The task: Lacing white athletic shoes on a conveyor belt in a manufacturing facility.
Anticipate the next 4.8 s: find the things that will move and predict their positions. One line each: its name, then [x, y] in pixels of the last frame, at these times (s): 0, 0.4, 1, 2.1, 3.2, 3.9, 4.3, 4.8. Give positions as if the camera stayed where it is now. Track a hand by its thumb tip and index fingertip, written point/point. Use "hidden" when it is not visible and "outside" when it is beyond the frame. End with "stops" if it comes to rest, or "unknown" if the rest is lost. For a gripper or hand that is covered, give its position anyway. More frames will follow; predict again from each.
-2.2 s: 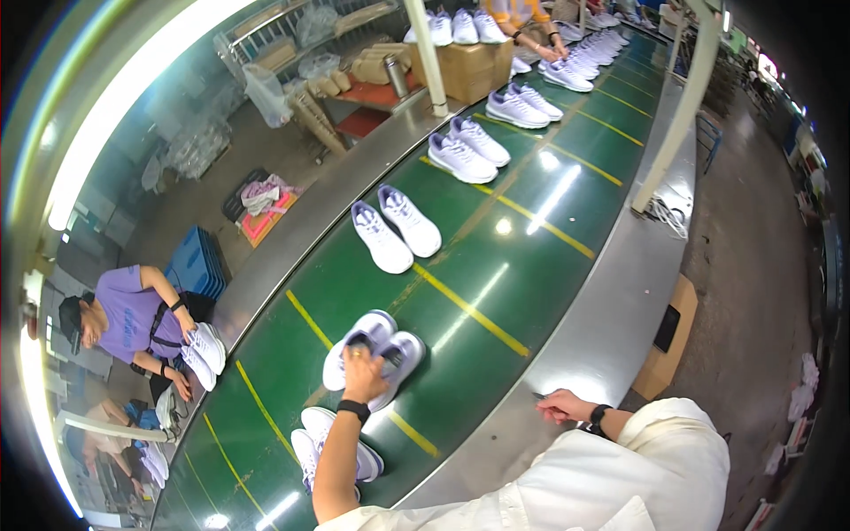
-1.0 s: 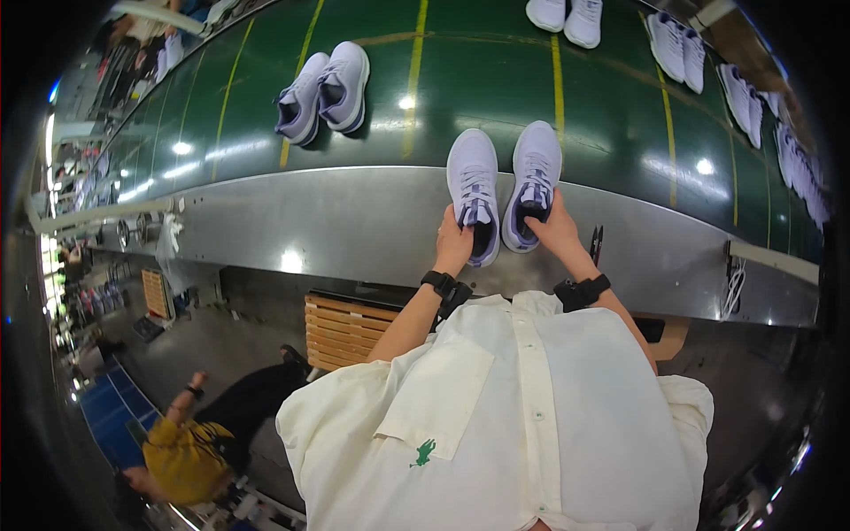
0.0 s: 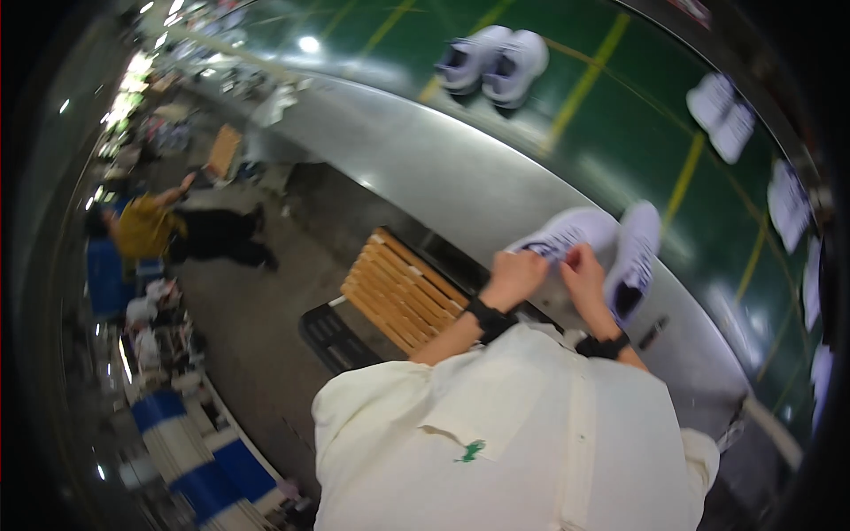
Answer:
white and lavender sneaker: [563, 235] [563, 238] [565, 238] [559, 238] [552, 248] [556, 258] [562, 238] [561, 230]
left hand: [543, 261]/[530, 266] [556, 257]/[544, 269] [555, 247]/[543, 263] [543, 250]/[525, 270] [540, 294]/[530, 283] [550, 304]/[538, 298] [547, 260]/[532, 264] [545, 255]/[534, 265]
right hand: [564, 262]/[572, 254] [570, 259]/[577, 249] [564, 257]/[567, 245] [560, 270]/[567, 255] [558, 257]/[560, 244] [568, 286]/[573, 271] [589, 264]/[591, 245] [575, 265]/[578, 241]

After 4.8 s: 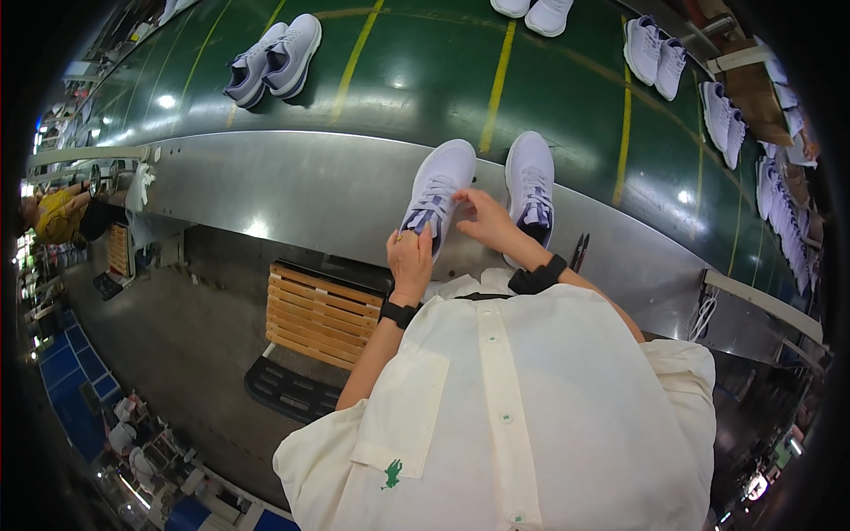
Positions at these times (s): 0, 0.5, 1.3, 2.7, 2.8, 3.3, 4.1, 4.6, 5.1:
white and lavender sneaker: [437, 194] [418, 173] [401, 160] stops
white and lavender sneaker: [530, 190] [522, 202] [504, 201] [496, 190] [493, 184] [496, 197] [493, 205] [503, 211] [503, 212]
left hand: [426, 228]/[421, 241] [417, 193]/[415, 206] [481, 219]/[486, 192] [462, 208]/[458, 195] [463, 208]/[456, 197] [461, 211]/[458, 199] [473, 236]/[470, 205] [486, 237]/[485, 217] [485, 237]/[486, 216]
right hand: [463, 223]/[457, 197] [546, 236]/[551, 223] [527, 231]/[527, 220] [487, 215]/[493, 204] [481, 213]/[486, 202] [504, 225]/[506, 215] [501, 221]/[503, 207] [502, 242]/[496, 225] [503, 250]/[501, 233]

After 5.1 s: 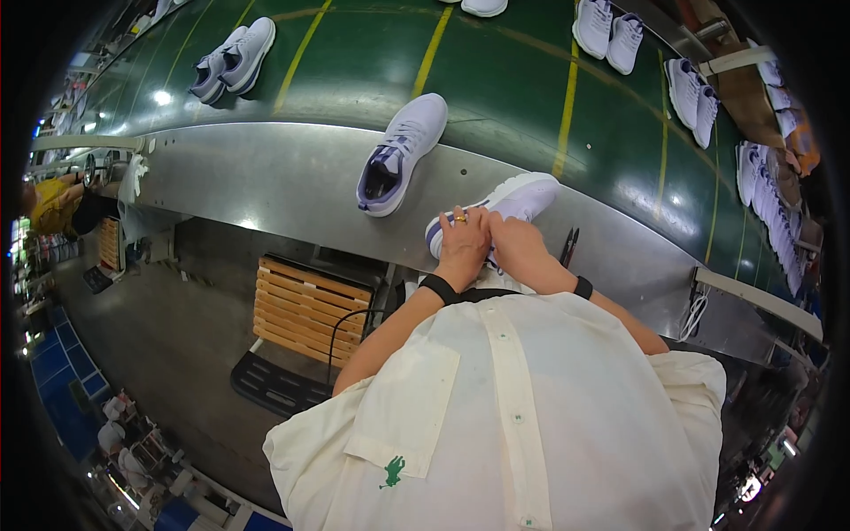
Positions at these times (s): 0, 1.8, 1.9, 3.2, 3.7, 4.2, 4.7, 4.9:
white and lavender sneaker: [499, 207] [480, 195] [479, 194] [504, 199] stops
left hand: [481, 232]/[482, 211] [469, 220]/[472, 221] [471, 220]/[474, 222] [492, 184]/[487, 198] [485, 188]/[484, 200] [482, 186]/[482, 198] [487, 181]/[486, 194] [487, 180]/[484, 194]
right hand: [499, 243]/[497, 227] [492, 203]/[487, 188] [493, 204]/[488, 188] [543, 193]/[548, 183] [527, 169]/[531, 165] [510, 212]/[517, 203] [510, 204]/[516, 192] [509, 205]/[517, 191]

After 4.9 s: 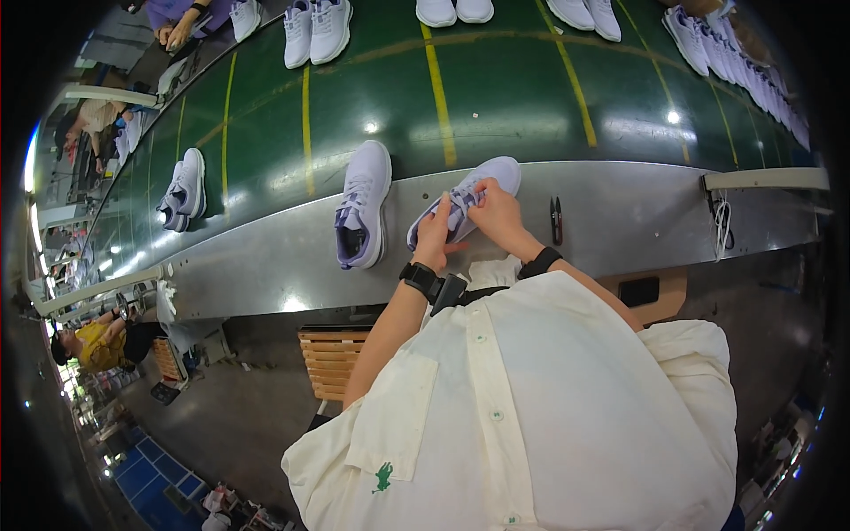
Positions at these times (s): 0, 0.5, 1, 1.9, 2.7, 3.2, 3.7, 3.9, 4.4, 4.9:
white and lavender sneaker: [464, 202] [469, 206] [463, 208] [440, 196] [434, 184] stops
left hand: [446, 194]/[454, 205] [451, 197]/[456, 210] [451, 209]/[456, 213] [418, 216]/[412, 203] [362, 219]/[362, 219] [345, 210]/[352, 213] [336, 204]/[351, 209] stops
right hand: [479, 206]/[482, 190] [507, 199]/[510, 186] [487, 167]/[487, 166] [458, 160]/[453, 147] [392, 205]/[389, 187] [372, 208]/[375, 195] [369, 208]/[370, 197] [369, 207]/[371, 196] [377, 206]/[378, 195] [366, 212]/[369, 199]

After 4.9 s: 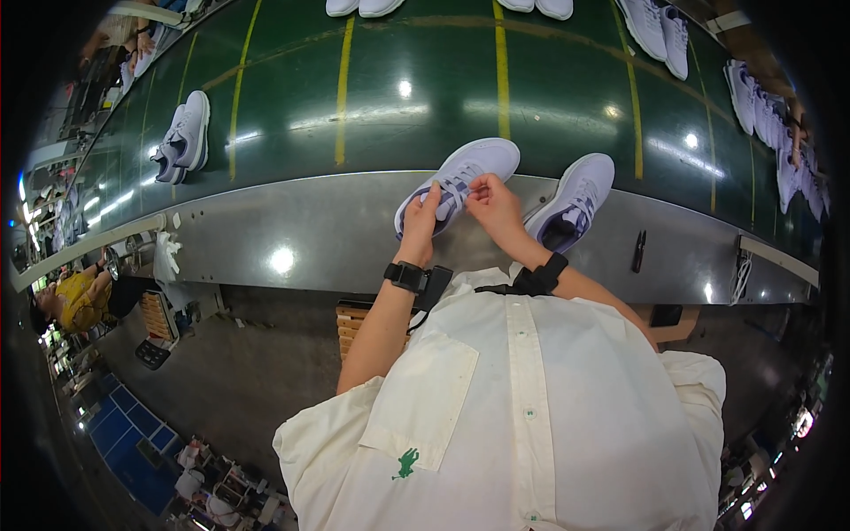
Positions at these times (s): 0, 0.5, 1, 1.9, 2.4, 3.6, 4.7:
white and lavender sneaker: [457, 185] [458, 187] [458, 188] [457, 189] [458, 187] [470, 203] [461, 200]
left hand: [434, 183]/[446, 192] [444, 200]/[450, 202] [456, 215]/[453, 206] [452, 211]/[452, 203] [448, 198]/[450, 192] [463, 219]/[465, 215] [465, 216]/[470, 212]
right hand: [468, 200]/[472, 187] [478, 204]/[479, 193] [477, 200]/[478, 189] [480, 208]/[481, 195] [468, 205]/[470, 189] [480, 203]/[482, 192] [499, 163]/[503, 143]

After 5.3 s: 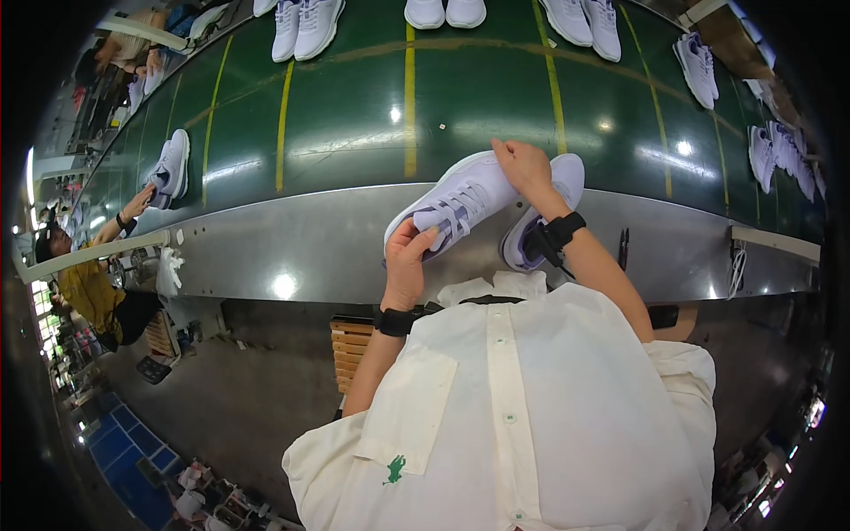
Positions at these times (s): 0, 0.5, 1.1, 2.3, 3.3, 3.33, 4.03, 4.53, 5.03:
left hand: [433, 228]/[438, 214] [424, 220]/[433, 218] [429, 217]/[435, 214] [450, 230]/[454, 247] [434, 201]/[437, 202] [433, 201]/[437, 203] [449, 209]/[457, 210] stops
right hand: [494, 143]/[502, 156] [489, 168]/[492, 159] [475, 220]/[477, 205] [466, 226]/[467, 212] [477, 207]/[476, 197] [478, 211]/[478, 200] [493, 207]/[496, 195] [487, 200]/[490, 187] [508, 194]/[513, 182]

